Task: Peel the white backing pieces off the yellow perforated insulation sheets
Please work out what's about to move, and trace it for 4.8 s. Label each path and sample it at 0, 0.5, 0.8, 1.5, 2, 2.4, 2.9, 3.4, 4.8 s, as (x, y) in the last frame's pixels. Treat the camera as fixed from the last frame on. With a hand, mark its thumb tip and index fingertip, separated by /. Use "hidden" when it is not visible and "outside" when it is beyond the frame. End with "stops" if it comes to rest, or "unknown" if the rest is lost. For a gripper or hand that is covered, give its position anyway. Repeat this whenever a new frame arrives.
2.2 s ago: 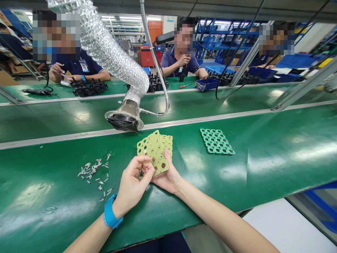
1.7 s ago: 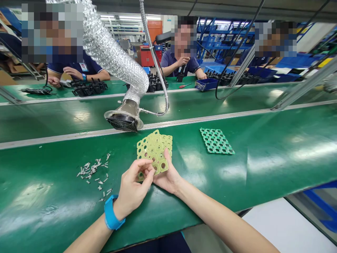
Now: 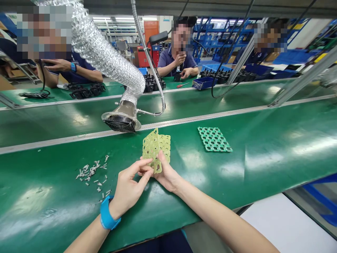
left hand: (151, 170)/(153, 161) (150, 167)/(151, 157) (149, 166)/(150, 157) (149, 170)/(153, 172) (148, 168)/(149, 174) (151, 168)/(150, 175) stops

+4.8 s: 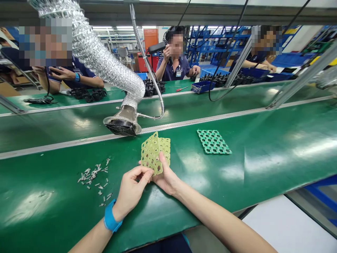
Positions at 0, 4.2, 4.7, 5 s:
right hand: (160, 149)/(143, 158) (160, 146)/(145, 153) (167, 143)/(146, 150) (170, 142)/(148, 147)

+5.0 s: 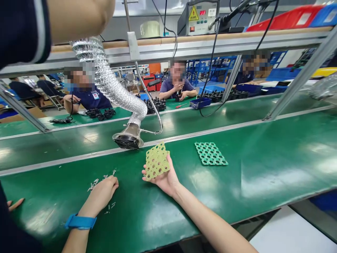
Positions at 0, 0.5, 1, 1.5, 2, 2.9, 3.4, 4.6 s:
left hand: (115, 183)/(116, 189) (109, 190)/(115, 191) (124, 174)/(127, 178) (124, 177)/(124, 178) (126, 169)/(128, 172) (155, 168)/(155, 173) stops
right hand: (168, 154)/(148, 159) (171, 153)/(150, 157) (171, 153)/(151, 157) (167, 155)/(148, 160) (164, 157)/(145, 163) (160, 158)/(145, 163) stops

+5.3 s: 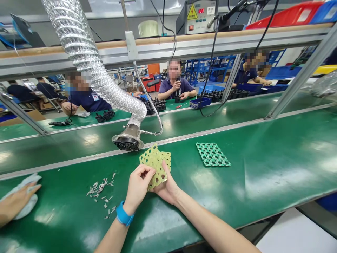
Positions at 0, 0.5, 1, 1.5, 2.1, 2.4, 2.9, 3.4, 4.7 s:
left hand: (155, 169)/(155, 175) (154, 169)/(155, 176) (155, 169)/(157, 175) (156, 171)/(157, 176) (156, 169)/(156, 175) (136, 172)/(139, 170) (113, 182)/(113, 185) (108, 177)/(109, 181) (146, 167)/(146, 166)

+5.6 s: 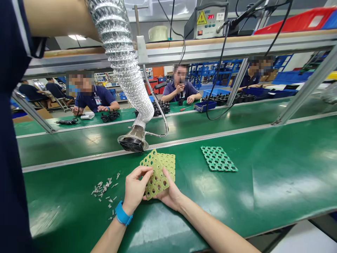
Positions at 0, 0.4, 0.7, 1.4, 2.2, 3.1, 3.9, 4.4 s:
left hand: (152, 170)/(152, 171) (154, 171)/(154, 173) (154, 171)/(154, 172) (154, 171)/(153, 172) (153, 171)/(154, 174) (155, 171)/(155, 177) stops

